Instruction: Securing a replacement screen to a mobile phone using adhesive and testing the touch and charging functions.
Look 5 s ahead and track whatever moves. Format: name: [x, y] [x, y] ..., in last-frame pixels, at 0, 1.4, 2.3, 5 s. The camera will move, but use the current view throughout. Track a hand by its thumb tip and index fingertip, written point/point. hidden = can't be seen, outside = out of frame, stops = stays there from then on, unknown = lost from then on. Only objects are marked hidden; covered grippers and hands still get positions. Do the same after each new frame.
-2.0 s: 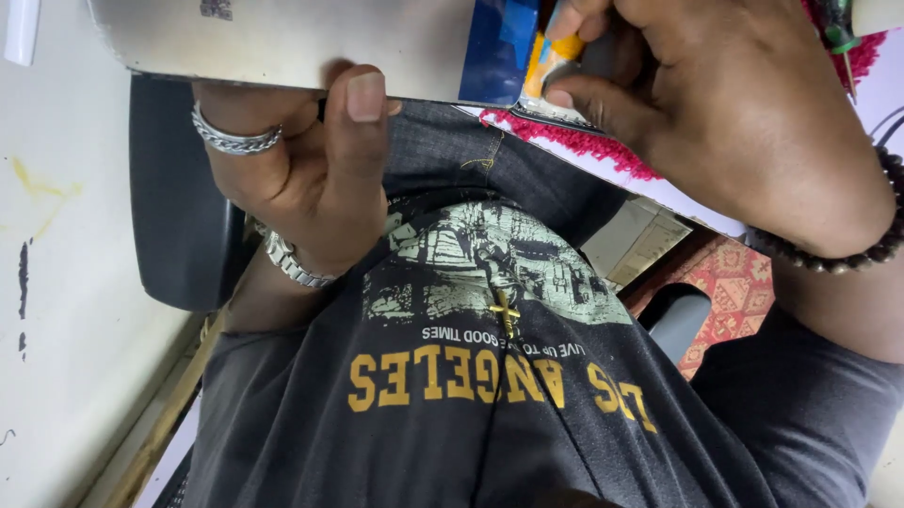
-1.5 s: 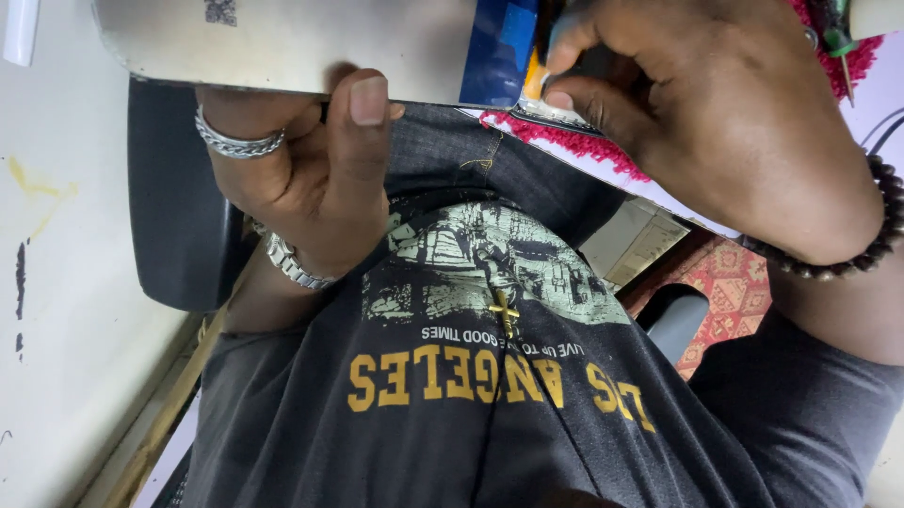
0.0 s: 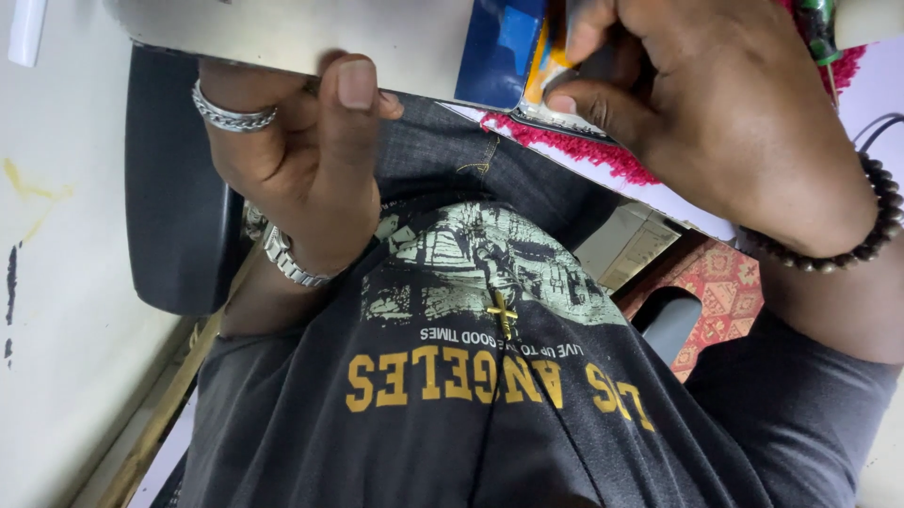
replacement phone screen with silver back: [332, 28] [367, 28] [381, 29] outside
left hand: [359, 77]/[320, 70] [345, 72]/[325, 91] [344, 71]/[336, 98] [658, 198]/[674, 185]
right hand: [558, 101]/[586, 59] [546, 56]/[561, 71] [583, 54]/[598, 64] unknown

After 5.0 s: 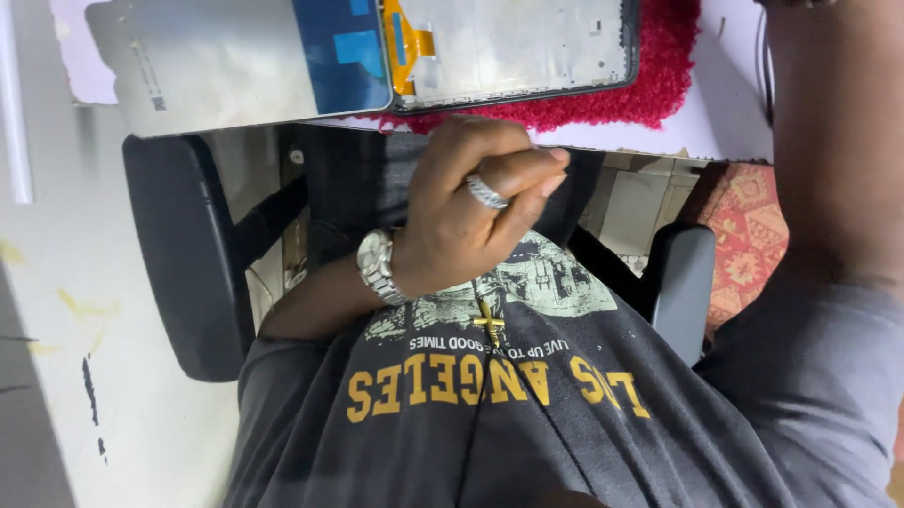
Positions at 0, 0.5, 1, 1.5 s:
left hand: [562, 170]/[560, 156] [449, 63]/[428, 7] [465, 22]/outside [455, 18]/[454, 48]

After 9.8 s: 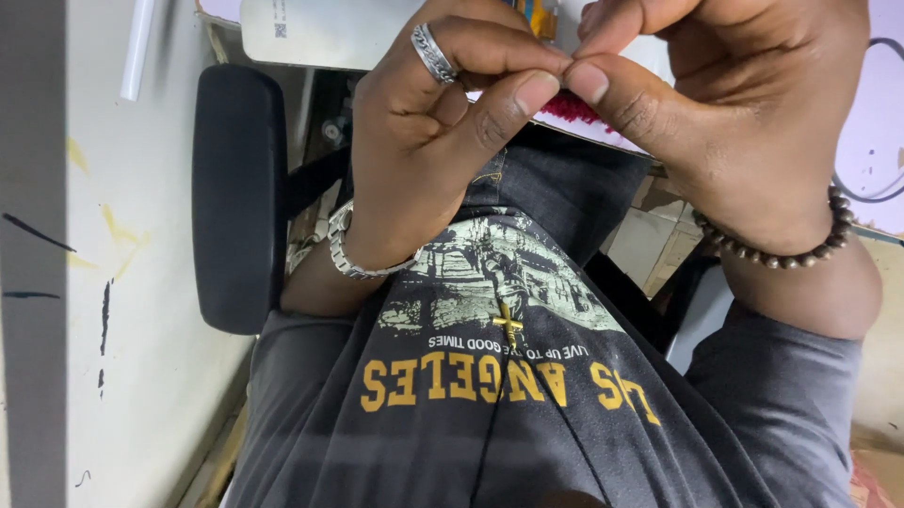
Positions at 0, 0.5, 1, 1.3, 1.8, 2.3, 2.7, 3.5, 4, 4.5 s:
replacement phone screen with silver back: [360, 23] [363, 58] [363, 56] [339, 56] [342, 62] [344, 62] [344, 62] [346, 56] [334, 61] [343, 58]
small piece of clear adhesive tape: [568, 68] [550, 72] [538, 74] [530, 77] [523, 82] [522, 84] [520, 86] hidden hidden hidden
left hand: [541, 84]/[552, 65] [294, 109]/[299, 88] [266, 59]/[271, 96] [255, 77]/[239, 84] [275, 91]/[254, 62] [301, 98]/[240, 56] [309, 97]/[235, 57] [308, 95]/[237, 55] [308, 109]/[225, 64] [313, 100]/[235, 58]
right hand: [560, 50]/[596, 55] [614, 5]/outside [556, 58]/[557, 49] [537, 68]/[537, 63] [532, 71]/[533, 73] [532, 73]/[537, 79] [533, 71]/[534, 78] [572, 40]/[561, 55] [525, 99]/[528, 93] [608, 59]/[535, 64]

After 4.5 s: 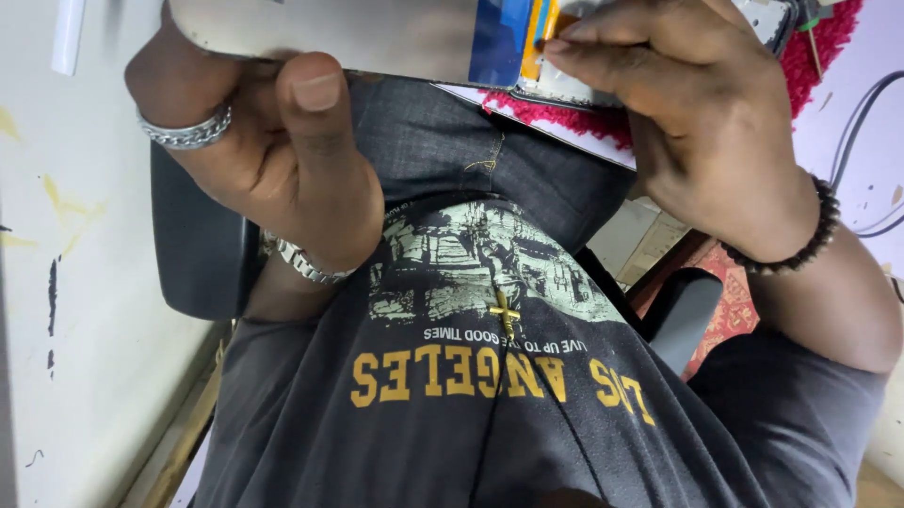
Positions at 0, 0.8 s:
right hand: [631, 51]/[554, 51] [583, 79]/[552, 43]

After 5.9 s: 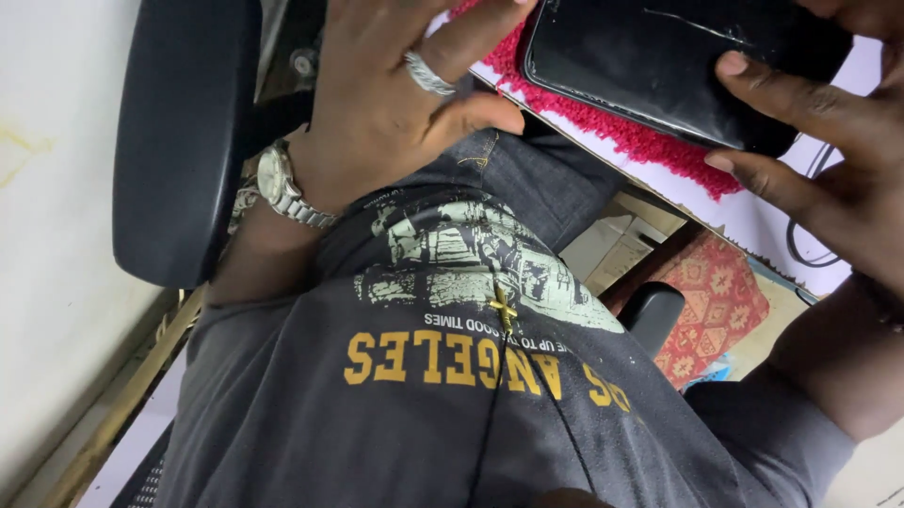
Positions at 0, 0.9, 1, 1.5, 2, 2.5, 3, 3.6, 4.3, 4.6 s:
replacement phone screen with silver back: hidden [671, 61] [670, 61] [669, 60] [665, 65] [660, 67] [654, 68] [657, 60] [686, 54] [696, 64]
left hand: [523, 124]/outside [539, 133]/outside [534, 144]/[568, 5] [560, 123]/[588, 28] [556, 132]/[584, 30] [559, 122]/[580, 34] [564, 135]/[579, 33] [546, 160]/[590, 29] [618, 112]/[596, 27] [589, 120]/[620, 4]

